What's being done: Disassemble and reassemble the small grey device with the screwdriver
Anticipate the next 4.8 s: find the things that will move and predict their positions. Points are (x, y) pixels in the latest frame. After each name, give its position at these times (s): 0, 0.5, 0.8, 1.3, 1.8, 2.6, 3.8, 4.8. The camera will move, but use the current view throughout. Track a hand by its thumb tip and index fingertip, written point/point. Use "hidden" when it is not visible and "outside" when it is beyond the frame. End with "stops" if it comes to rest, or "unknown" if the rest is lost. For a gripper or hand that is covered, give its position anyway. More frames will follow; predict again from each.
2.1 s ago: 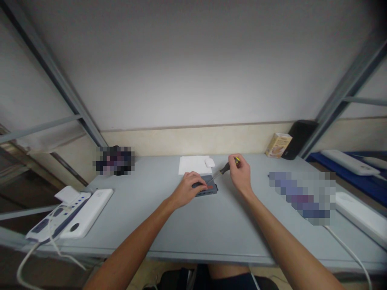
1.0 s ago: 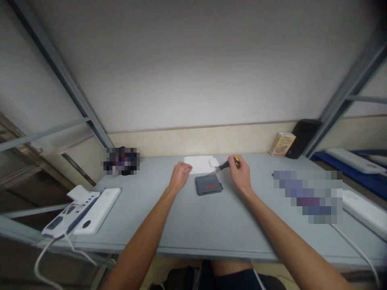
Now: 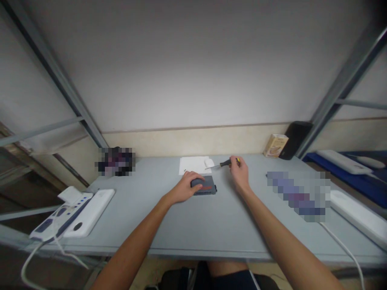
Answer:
black and yellow screwdriver: (224, 164) (221, 167) (216, 169) (214, 169) (216, 169) (217, 168) (220, 174) (217, 175)
grey device base with circuit board: (204, 187) (195, 194) (189, 191) (189, 191) (189, 191) (189, 191) (194, 192) (194, 192)
grey device cover with red lettering: (204, 184) (194, 191) (190, 189) (190, 188) (190, 189) (190, 189) stops
left hand: (202, 186)/(204, 181) (193, 181)/(198, 179) (189, 176)/(195, 178) (188, 176)/(196, 179) (188, 177)/(196, 180) (187, 176)/(195, 179) (184, 170)/(185, 171) (185, 170)/(188, 169)
right hand: (232, 156)/(229, 159) (227, 157)/(225, 162) (221, 160)/(219, 165) (219, 161)/(217, 165) (219, 161)/(218, 165) (220, 161)/(219, 164) (222, 163)/(221, 168) (218, 165)/(218, 171)

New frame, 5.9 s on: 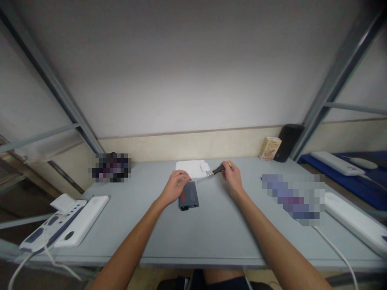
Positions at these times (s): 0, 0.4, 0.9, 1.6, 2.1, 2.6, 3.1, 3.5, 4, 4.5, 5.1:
black and yellow screwdriver: (217, 171) (218, 172) (218, 172) (217, 172) (218, 172) (219, 172) (216, 197) (214, 194) (210, 197) (217, 192) (213, 177)
grey device base with circuit board: (189, 197) (189, 197) (189, 197) (189, 197) (189, 197) (189, 199) (191, 198) (196, 191) (197, 194) (194, 193) (197, 194)
grey device cover with red lettering: (189, 194) (189, 194) (189, 194) (189, 194) (189, 194) (189, 196) (191, 195) (197, 189) (199, 193) (213, 190) (217, 186)
left hand: (188, 178)/(191, 181) (180, 172)/(182, 172) (178, 176)/(181, 173) (181, 175)/(182, 174) (180, 174)/(182, 172) (190, 189)/(190, 182) (187, 206)/(190, 187) (196, 201)/(193, 183) (201, 205)/(197, 186) (190, 204)/(192, 185) (200, 203)/(203, 185)
right hand: (223, 162)/(221, 166) (224, 164)/(222, 168) (223, 164)/(221, 168) (223, 164)/(221, 168) (224, 164)/(222, 168) (225, 162)/(223, 168) (203, 183)/(209, 190) (206, 181)/(210, 187) (199, 180)/(200, 188) (210, 176)/(213, 184) (214, 166)/(216, 172)

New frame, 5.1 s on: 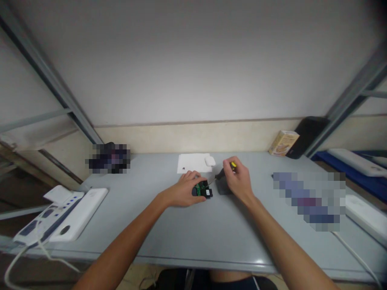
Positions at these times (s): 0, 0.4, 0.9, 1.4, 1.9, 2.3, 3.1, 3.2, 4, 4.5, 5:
black and yellow screwdriver: (221, 174) (218, 174) (209, 165) stops
left hand: (205, 200)/(209, 182) (205, 200)/(209, 182) (205, 200)/(205, 184) (206, 199)/(202, 189) (206, 199)/(203, 187) (206, 199)/(203, 189) (204, 198)/(201, 191) (204, 198)/(201, 192) (205, 197)/(202, 191) stops
right hand: (224, 162)/(225, 169) (218, 165)/(220, 171) (207, 156)/(206, 148) (209, 161)/(206, 159) (211, 157)/(208, 158) (212, 156)/(209, 160) (214, 157)/(209, 160) (212, 158)/(208, 160) (214, 158)/(211, 161) (214, 157)/(211, 161) (211, 159)/(207, 159)

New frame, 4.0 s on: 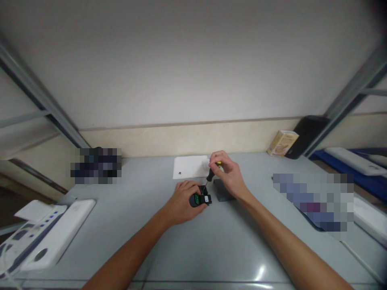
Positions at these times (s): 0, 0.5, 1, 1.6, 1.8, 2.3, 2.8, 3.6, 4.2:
right hand: (213, 164)/(210, 167) (214, 163)/(211, 167) (211, 165)/(206, 165) (216, 160)/(206, 163) (213, 163)/(208, 165) (214, 160)/(208, 160) (213, 162)/(206, 162) (212, 163)/(208, 164) (213, 162)/(206, 160)

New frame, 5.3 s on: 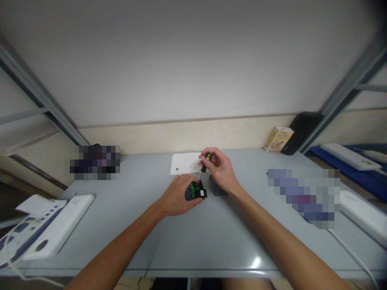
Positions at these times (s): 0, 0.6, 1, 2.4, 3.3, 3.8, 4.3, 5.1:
left hand: (201, 199)/(200, 185) (196, 194)/(199, 184) (195, 192)/(198, 185) (192, 189)/(196, 186) (192, 188)/(197, 186) (192, 188)/(197, 187) (191, 189)/(198, 184) (192, 192)/(200, 186)

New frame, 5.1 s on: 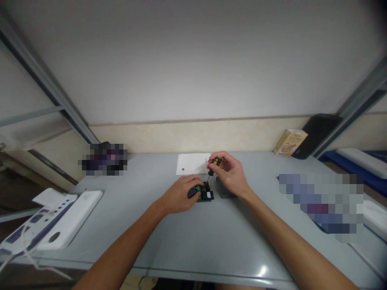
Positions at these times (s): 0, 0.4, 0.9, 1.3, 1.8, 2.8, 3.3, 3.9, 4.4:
black and yellow screwdriver: (212, 170) (212, 170) (214, 167) (225, 158) (212, 163) (206, 171) (202, 170) stops
left hand: (198, 193)/(206, 188) (199, 194)/(206, 188) (201, 188)/(203, 189) (199, 169)/(199, 170) (195, 168)/(196, 171) (193, 181)/(194, 187) (194, 180)/(193, 188) (193, 179)/(193, 187) (193, 179)/(190, 187)
right hand: (210, 165)/(211, 161) (210, 165)/(211, 161) (215, 160)/(217, 155) (229, 149)/(232, 147) (213, 159)/(217, 156) (204, 167)/(206, 163) (200, 167)/(201, 162) (197, 160)/(192, 161) (198, 163)/(196, 163)

